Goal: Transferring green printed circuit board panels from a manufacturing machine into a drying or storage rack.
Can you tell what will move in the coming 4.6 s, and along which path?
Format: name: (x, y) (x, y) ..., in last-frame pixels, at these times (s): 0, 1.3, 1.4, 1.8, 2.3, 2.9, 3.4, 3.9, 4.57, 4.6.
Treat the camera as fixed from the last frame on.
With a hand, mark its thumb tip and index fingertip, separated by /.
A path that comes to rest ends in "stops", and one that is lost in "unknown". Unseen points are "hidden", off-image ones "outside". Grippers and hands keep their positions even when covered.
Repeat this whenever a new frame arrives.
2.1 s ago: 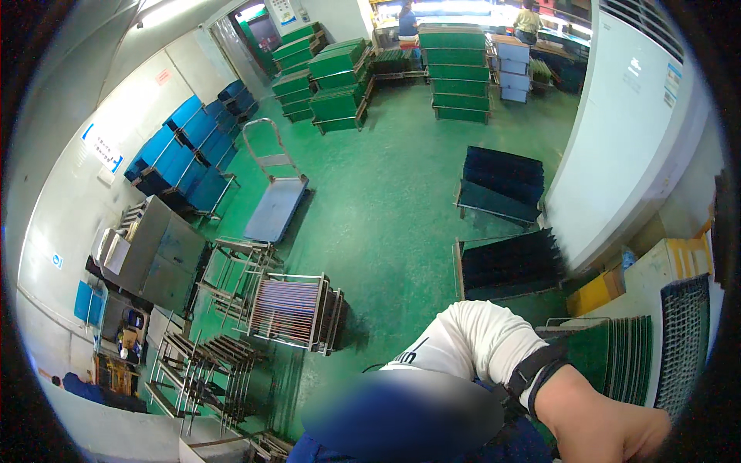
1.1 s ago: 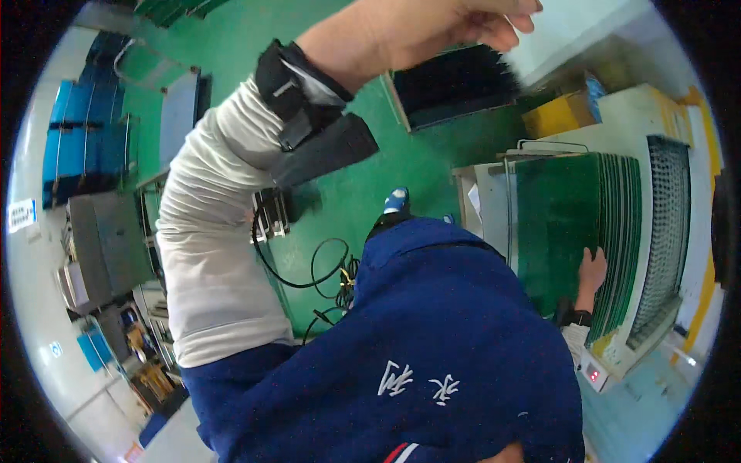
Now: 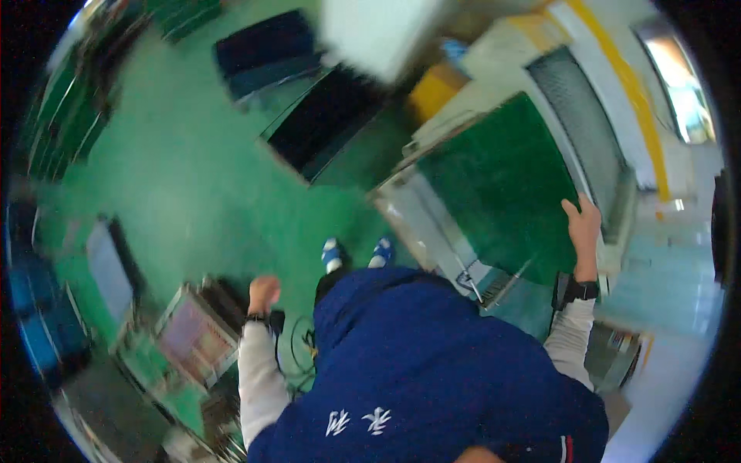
green circuit board panel: (509, 185) (657, 174) (652, 168) (642, 154) (654, 149) (624, 132) (649, 131) stops
left hand: (276, 284)/(275, 287) (313, 306)/(315, 308) (319, 305)/(320, 306) (336, 305)/(337, 304) (341, 327)/(342, 320) (364, 352)/(369, 344) (348, 353)/(354, 350) (334, 376)/(345, 356) (297, 357)/(312, 349) (300, 352)/(309, 344)
right hand: (567, 206)/(578, 195) (599, 196)/(597, 196) (597, 187)/(594, 187) (592, 176)/(587, 173) (582, 153)/(580, 151) (572, 153)/(575, 146) (574, 161)/(573, 158) (551, 189)/(549, 184) (530, 202)/(527, 198) (529, 203)/(527, 199)

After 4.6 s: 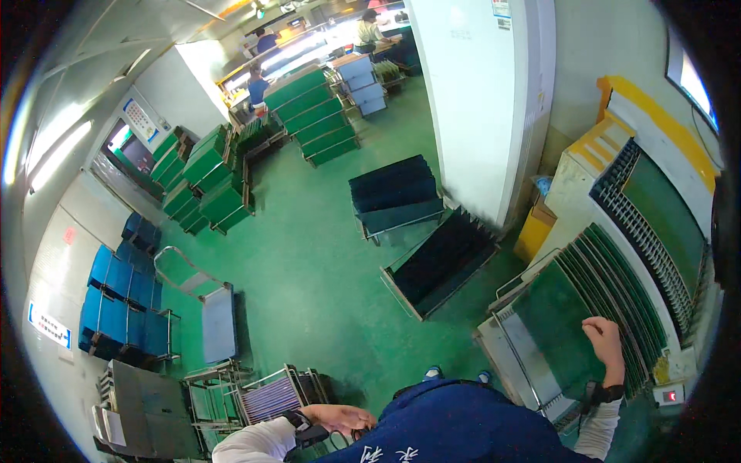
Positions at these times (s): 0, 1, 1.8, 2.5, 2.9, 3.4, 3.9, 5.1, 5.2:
left hand: (362, 426)/(374, 429) (371, 417)/(379, 417) (377, 420)/(390, 421) (375, 426)/(391, 427) (376, 428)/(388, 424) (384, 425)/(388, 417) (386, 423)/(386, 417) (390, 424)/(392, 415) (391, 425)/(392, 415)
right hand: (588, 328)/(587, 324) (576, 338)/(577, 332) (585, 343)/(586, 340) (581, 337)/(581, 333) (580, 339)/(580, 335) (580, 337)/(581, 333) (581, 337)/(583, 333) (593, 326)/(594, 327) (594, 325)/(595, 327)

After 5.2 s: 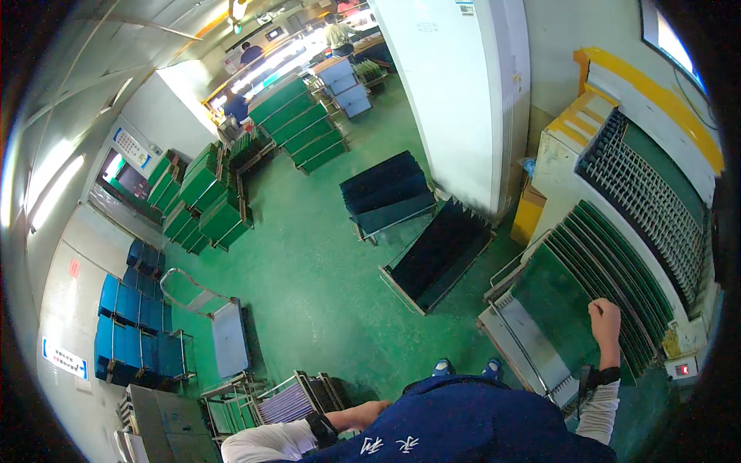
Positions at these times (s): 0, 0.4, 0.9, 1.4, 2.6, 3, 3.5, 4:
green circuit board panel: (558, 306) (558, 306) (558, 306) (558, 306) (563, 318) (560, 310) (612, 281) (674, 221)
left hand: (395, 420)/(396, 410) (396, 421)/(399, 411) (394, 422)/(397, 412) (382, 413)/(389, 409) (281, 243)/(283, 241) (389, 400)/(388, 402) (397, 360)/(399, 361) (412, 349)/(412, 351)
right hand: (593, 306)/(594, 307) (597, 306)/(598, 308) (597, 305)/(599, 308) (601, 312)/(602, 313) (607, 308)/(614, 299) (586, 322)/(595, 316) (654, 323)/(661, 318) (687, 310)/(685, 302)

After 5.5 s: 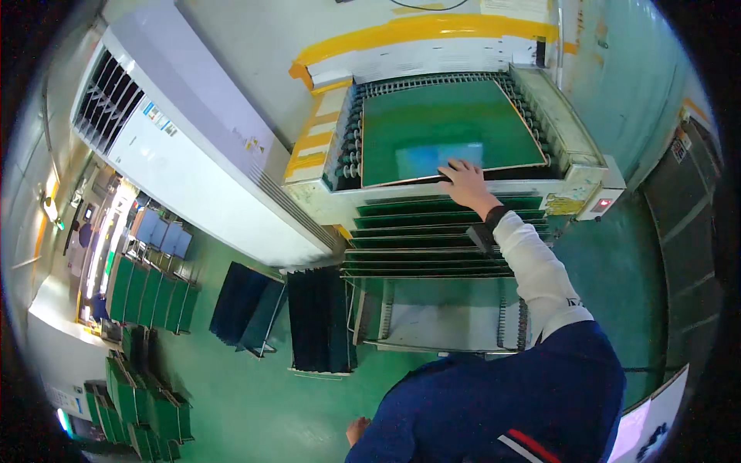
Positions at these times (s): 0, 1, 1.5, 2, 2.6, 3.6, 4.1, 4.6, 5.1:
green circuit board panel: (446, 130) (426, 115) stops
right hand: (444, 182)/(443, 169) (448, 213)/(450, 206) (457, 291)/(454, 279) (459, 311)/(451, 287) (459, 286)/(462, 275) (454, 286)/(460, 268) stops

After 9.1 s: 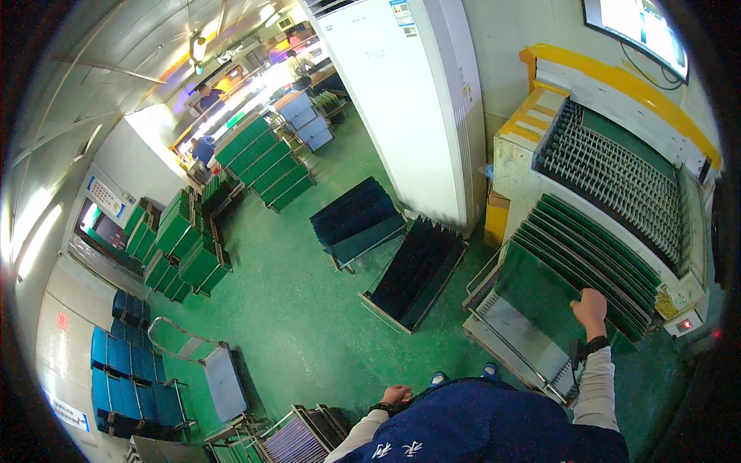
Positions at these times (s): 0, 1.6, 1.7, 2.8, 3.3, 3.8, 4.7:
green circuit board panel: (542, 295) (646, 183) (632, 188) (627, 177) (628, 180) (630, 171) (630, 171)
left hand: (409, 387)/(410, 389) (540, 302)/(540, 256) (525, 418)/(541, 354) unknown
right hand: (573, 305)/(583, 301) (677, 248)/(677, 237) (664, 238)/(664, 231) (624, 213)/(615, 219) (617, 218)/(622, 206) (608, 290)/(607, 279) (588, 311)/(589, 304)

